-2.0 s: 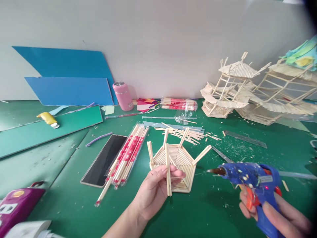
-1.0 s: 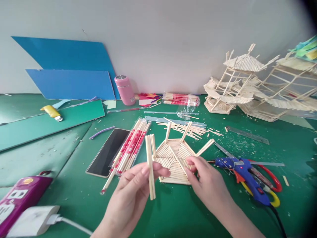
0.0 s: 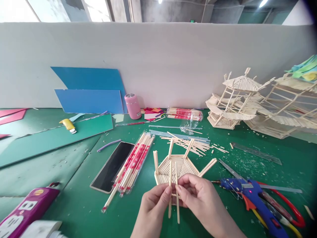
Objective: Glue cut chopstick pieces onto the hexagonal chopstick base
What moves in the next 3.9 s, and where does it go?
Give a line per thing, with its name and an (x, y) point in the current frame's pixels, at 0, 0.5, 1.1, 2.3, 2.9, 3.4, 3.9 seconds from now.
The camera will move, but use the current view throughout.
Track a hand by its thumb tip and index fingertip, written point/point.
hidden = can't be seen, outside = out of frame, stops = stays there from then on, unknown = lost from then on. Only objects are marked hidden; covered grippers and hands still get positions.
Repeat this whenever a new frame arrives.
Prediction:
bundle of cut chopstick pieces: (170, 189) (173, 189) (175, 189) (182, 194) (184, 189) (185, 189) (189, 198)
single cut chopstick piece: (177, 192) (179, 191) (179, 188) (189, 193) hidden hidden hidden
left hand: (175, 187)/(181, 184) (178, 188)/(186, 190) (178, 189)/(184, 190) (186, 201)/(192, 209) (196, 193)/(197, 204) (193, 190)/(196, 206) (198, 202)/(204, 220)
right hand: (176, 187)/(176, 193) (178, 184)/(176, 192) (181, 186)/(177, 192) (185, 194)/(182, 186) (181, 173)/(183, 182) (182, 173)/(185, 183) (186, 182)/(190, 198)

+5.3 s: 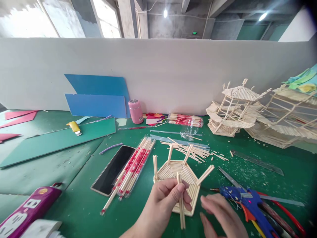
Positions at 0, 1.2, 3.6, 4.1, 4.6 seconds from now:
bundle of cut chopstick pieces: (181, 200) (188, 199) (187, 187) (189, 191) (188, 194)
scissors with red and yellow handles: (262, 204) (262, 204) (264, 205) (245, 212) (221, 220)
left hand: (186, 184)/(192, 198) (193, 200)/(200, 207) (191, 187)/(196, 195) (191, 193)/(195, 203) (188, 198)/(196, 205)

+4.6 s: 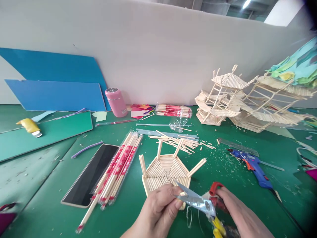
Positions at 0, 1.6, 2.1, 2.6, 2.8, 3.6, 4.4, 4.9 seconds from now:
bundle of cut chopstick pieces: (181, 196) (181, 197) hidden hidden hidden (184, 219) (187, 217) (176, 198)
scissors with red and yellow handles: (211, 208) hidden hidden (212, 221) (211, 219) (216, 227) (231, 210) hidden
left hand: (181, 201)/(190, 208) (181, 203)/(190, 211) (186, 213)/(202, 203) (182, 213)/(195, 219) (181, 211)/(194, 216) (191, 226)/outside (192, 222)/(199, 237) (184, 197)/(190, 197)

